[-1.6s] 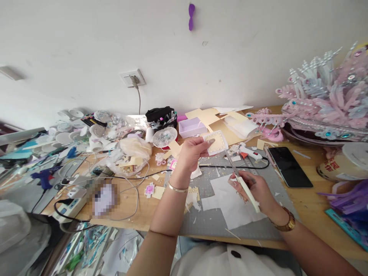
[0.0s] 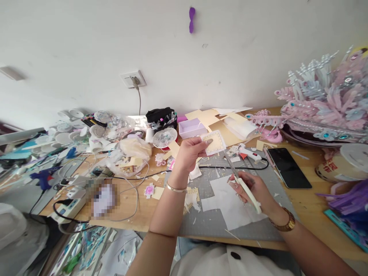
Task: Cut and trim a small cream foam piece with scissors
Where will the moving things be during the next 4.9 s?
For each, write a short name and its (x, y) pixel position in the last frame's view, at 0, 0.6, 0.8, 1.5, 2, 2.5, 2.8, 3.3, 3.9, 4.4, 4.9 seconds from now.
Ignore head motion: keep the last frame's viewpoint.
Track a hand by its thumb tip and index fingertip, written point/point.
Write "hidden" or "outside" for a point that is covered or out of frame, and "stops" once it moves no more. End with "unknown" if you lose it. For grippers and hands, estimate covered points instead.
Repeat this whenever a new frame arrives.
small cream foam piece with white trim: (214, 143) (231, 161) (233, 162) (242, 154) (224, 141) (222, 143) (224, 143) stops
scissors with pale green handles: (239, 180) (262, 155) (258, 154) (273, 152) (268, 160) (242, 185) (240, 183) stops
left hand: (215, 141)/(209, 146) (234, 161)/(234, 150) (231, 162)/(231, 147) (244, 154)/(241, 151) (225, 141)/(220, 146) (225, 140)/(216, 150) (228, 140)/(218, 150) (229, 141)/(219, 151) (227, 140)/(217, 151) (230, 142)/(218, 151) (229, 142)/(220, 150)
right hand: (227, 185)/(231, 183) (246, 163)/(247, 158) (240, 162)/(244, 154) (251, 153)/(259, 152) (257, 158)/(253, 158) (235, 193)/(229, 187) (231, 190)/(231, 187) (232, 183)/(232, 185) (230, 193)/(231, 184) (232, 185)/(234, 184) (231, 186)/(234, 185)

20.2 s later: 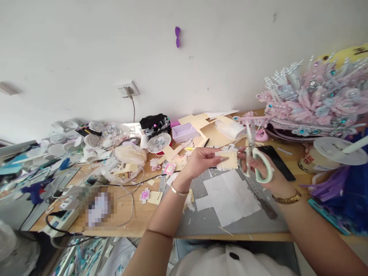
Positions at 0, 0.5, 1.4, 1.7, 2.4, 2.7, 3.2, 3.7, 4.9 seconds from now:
small cream foam piece with white trim: (227, 160) (221, 162) (216, 167) (211, 163) (199, 156) (200, 156) (200, 156) (200, 156) (196, 154)
scissors with pale green handles: (255, 154) (243, 154) (233, 159) (235, 168) (225, 181) stops
left hand: (229, 161)/(227, 157) (223, 163)/(219, 151) (218, 166)/(215, 168) unknown
right hand: (243, 157)/(241, 154) (225, 163)/(233, 155) (219, 165)/(228, 159) (225, 170)/(224, 169) (214, 187)/(220, 189) (214, 187)/(219, 188) (213, 188)/(219, 189) (214, 188)/(219, 189) (214, 187)/(217, 186)

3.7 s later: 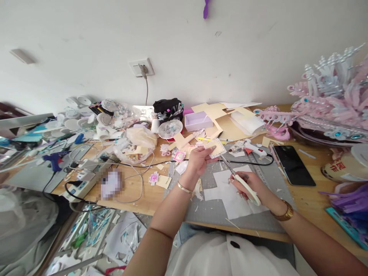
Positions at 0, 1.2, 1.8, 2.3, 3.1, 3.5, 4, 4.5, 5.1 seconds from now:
scissors with pale green handles: (237, 177) (237, 176) (246, 173) (240, 176) stops
right hand: (226, 182)/(231, 184) (227, 181)/(228, 180) (234, 177)/(230, 172) (229, 181)/(232, 182) stops

